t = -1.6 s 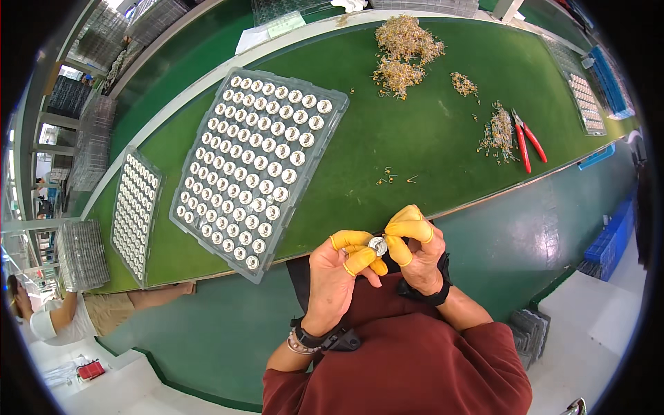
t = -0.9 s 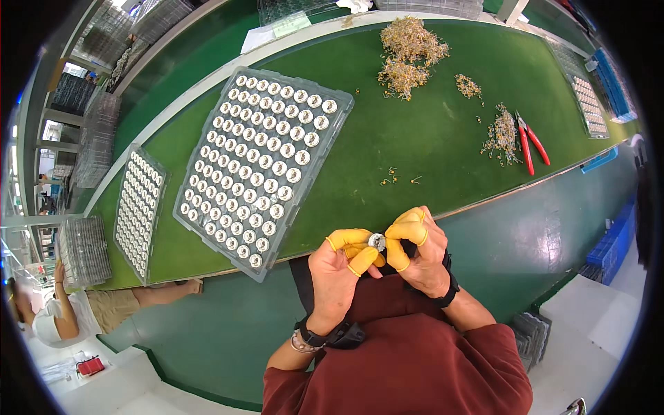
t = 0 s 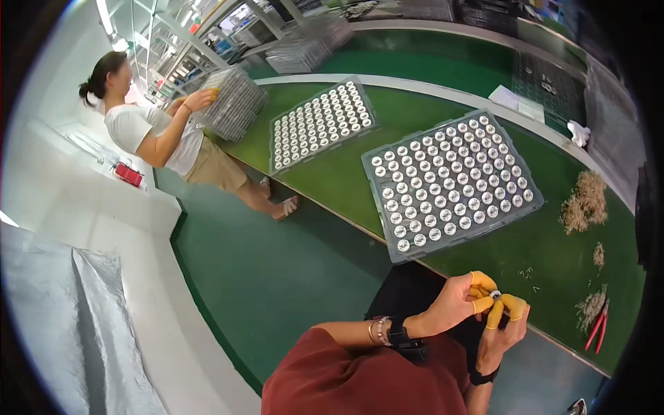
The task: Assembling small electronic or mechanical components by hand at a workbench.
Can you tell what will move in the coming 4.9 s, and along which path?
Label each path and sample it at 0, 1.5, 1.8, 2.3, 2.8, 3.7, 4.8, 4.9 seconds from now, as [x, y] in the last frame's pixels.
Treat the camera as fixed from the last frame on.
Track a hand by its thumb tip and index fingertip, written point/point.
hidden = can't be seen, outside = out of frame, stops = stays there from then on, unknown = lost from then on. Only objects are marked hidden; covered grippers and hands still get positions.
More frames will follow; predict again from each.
round white and metal component: [496, 296] [477, 293] [479, 295] [481, 295] [479, 298] [475, 299] [471, 305] [472, 305]
left hand: [491, 301]/[495, 289] [471, 296]/[477, 284] [472, 296]/[480, 288] [475, 302]/[481, 290] [472, 303]/[479, 293] [476, 301]/[481, 295] stops
right hand: [499, 300]/[503, 300] [479, 300]/[492, 292] [483, 298]/[494, 292] [481, 296]/[495, 298] [483, 303]/[492, 299] [486, 302]/[486, 294] stops

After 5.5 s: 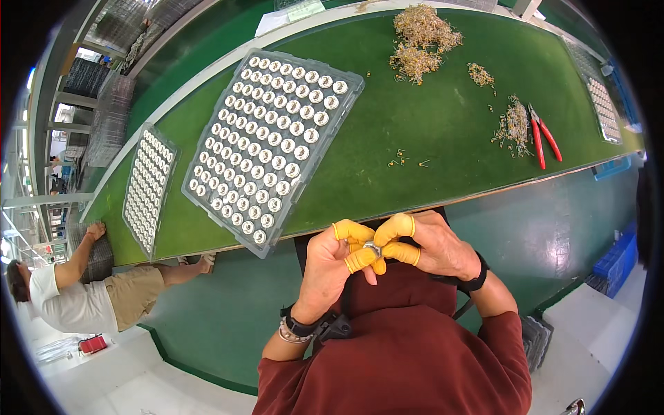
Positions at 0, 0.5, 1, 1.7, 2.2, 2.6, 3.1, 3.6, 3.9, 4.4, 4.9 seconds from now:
round white and metal component: [371, 249] [368, 247] [371, 251] [366, 232] [367, 231] [366, 228] [366, 231] [366, 233] [365, 228] [365, 229] [365, 233]
left hand: [372, 247]/[374, 236] [375, 250]/[377, 237] [373, 252]/[375, 241] [366, 234]/[367, 221] [361, 232]/[368, 218] [363, 232]/[364, 218] [367, 239]/[363, 224] [368, 239]/[362, 226] [366, 233]/[362, 218] [363, 232]/[364, 217] [368, 236]/[370, 224]
right hand: [384, 253]/[383, 238] [384, 253]/[375, 239] [384, 254]/[383, 237] [380, 235]/[378, 220] [374, 239]/[373, 218] [373, 236]/[382, 220] [372, 236]/[381, 225] [373, 237]/[381, 227] [373, 233]/[379, 218] [375, 234]/[372, 218] [376, 240]/[373, 225]

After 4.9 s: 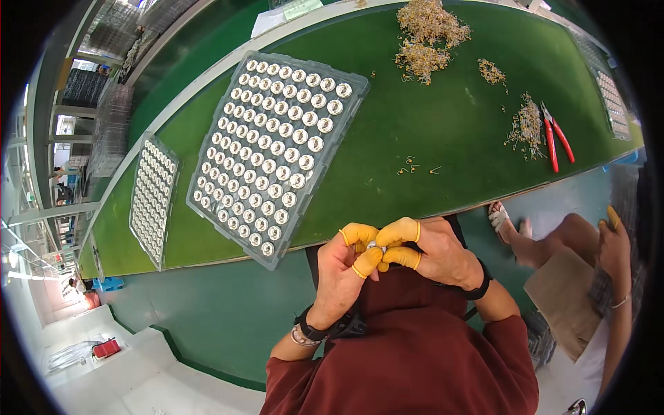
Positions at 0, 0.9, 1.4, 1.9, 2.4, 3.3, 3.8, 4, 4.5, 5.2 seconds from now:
round white and metal component: [375, 247] [380, 256] [386, 252] [384, 246] [391, 239] [375, 233] [382, 238] [379, 233] [385, 234] [373, 227]
left hand: [378, 249]/[380, 236] [382, 254]/[383, 247] [384, 249]/[389, 243] [385, 251]/[384, 238] [395, 243]/[389, 236] [377, 230]/[372, 226] [372, 232]/[376, 223] [364, 235]/[373, 224] [372, 234]/[385, 223] [369, 228]/[375, 215]
right hand: [386, 254]/[383, 239] [390, 247]/[393, 234] [404, 246]/[399, 235] [392, 252]/[400, 240] [401, 242]/[407, 234] [379, 235]/[391, 229] [383, 253]/[384, 227] [379, 251]/[387, 234] [385, 251]/[395, 226] [432, 207]/[436, 195]

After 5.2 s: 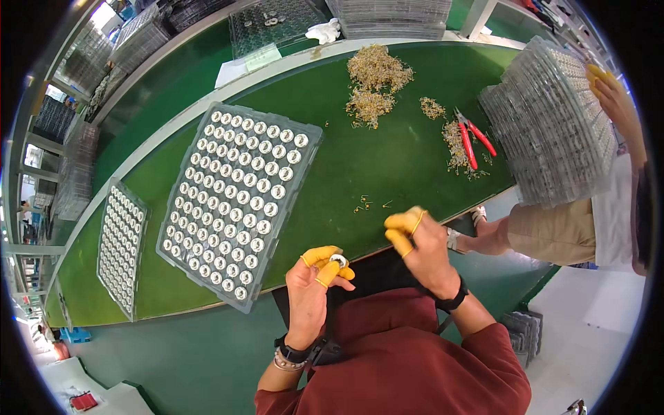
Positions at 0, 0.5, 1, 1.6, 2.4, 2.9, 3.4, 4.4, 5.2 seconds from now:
round white and metal component: [338, 260] [344, 258] [344, 261] [345, 258] [358, 267] [358, 272] [355, 272] [353, 278] [347, 282]
tiny wire spring: hidden hidden hidden [371, 204] [369, 263] [367, 267] [363, 269] hidden hidden
left hand: [334, 262]/[338, 250] [339, 262]/[339, 251] [342, 264]/[342, 251] [344, 265]/[342, 252] [354, 273]/[354, 260] [354, 276]/[356, 266] [355, 278]/[353, 265] [352, 285]/[348, 268] [350, 284]/[350, 274]
right hand: [389, 236]/[391, 224] [392, 205]/[392, 195] [378, 198]/[379, 190] [378, 209]/[378, 202] [371, 261]/[373, 254] [370, 264]/[372, 257] [365, 266]/[372, 260] [362, 278]/[362, 265] [358, 287]/[356, 273]

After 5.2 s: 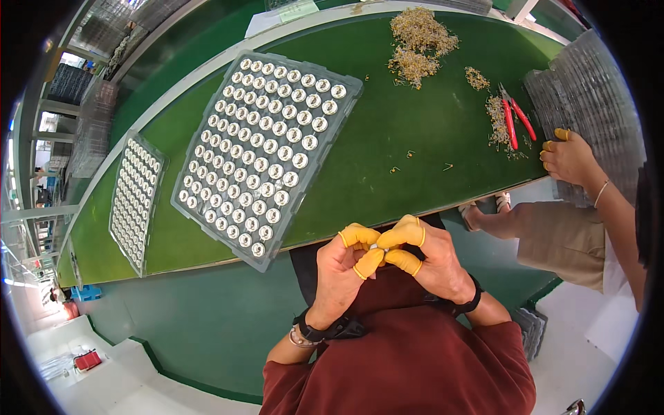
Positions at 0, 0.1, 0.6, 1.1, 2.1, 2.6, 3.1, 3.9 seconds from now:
round white and metal component: [377, 248] [378, 250] [380, 254] [380, 258] [272, 246] [200, 211] stops
round white and metal component: [192, 201] [192, 201] [192, 201] [192, 201] [192, 201] [192, 201] [190, 205] [212, 220]
left hand: [378, 251]/[379, 240] [380, 254]/[381, 241] [384, 259]/[385, 243] [384, 261]/[385, 248] [281, 239]/[278, 231] [207, 207]/[200, 208] [196, 209]/[189, 209] [210, 228]/[202, 217]
right hand: [386, 255]/[387, 239] [389, 256]/[386, 241] [393, 266]/[390, 248] [392, 269]/[389, 253] [379, 223]/[376, 213] [408, 195]/[406, 184] [422, 186]/[419, 177] [427, 167]/[426, 153]

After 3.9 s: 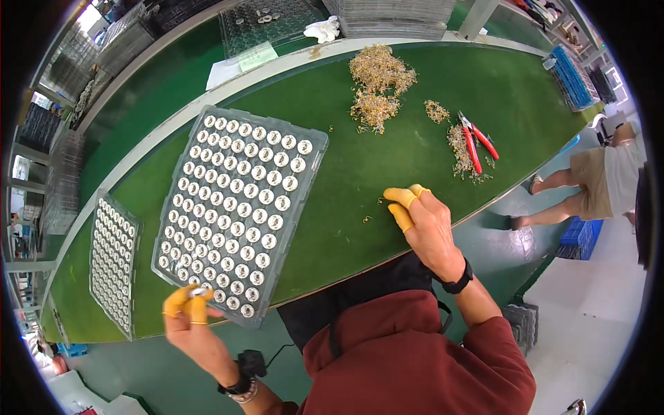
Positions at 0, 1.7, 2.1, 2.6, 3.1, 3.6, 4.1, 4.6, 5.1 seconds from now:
round white and metal component: [198, 292] [369, 280] [370, 282] [367, 282] [364, 283] stops
tiny wire spring: [381, 201] [377, 272] [376, 277] [372, 280] hidden hidden hidden hidden hidden
left hand: [196, 296]/[185, 286] [360, 285]/[358, 273] [361, 287]/[359, 275] [360, 287]/[359, 274] [359, 288]/[357, 276] [360, 288]/[360, 278] stops
right hand: [394, 209]/[392, 196] [378, 270]/[379, 264] [376, 272]/[377, 268] [371, 275]/[378, 271] [367, 279]/[376, 275] [373, 279]/[378, 269] [373, 279]/[378, 270] [368, 279]/[376, 277] [369, 284]/[377, 278]

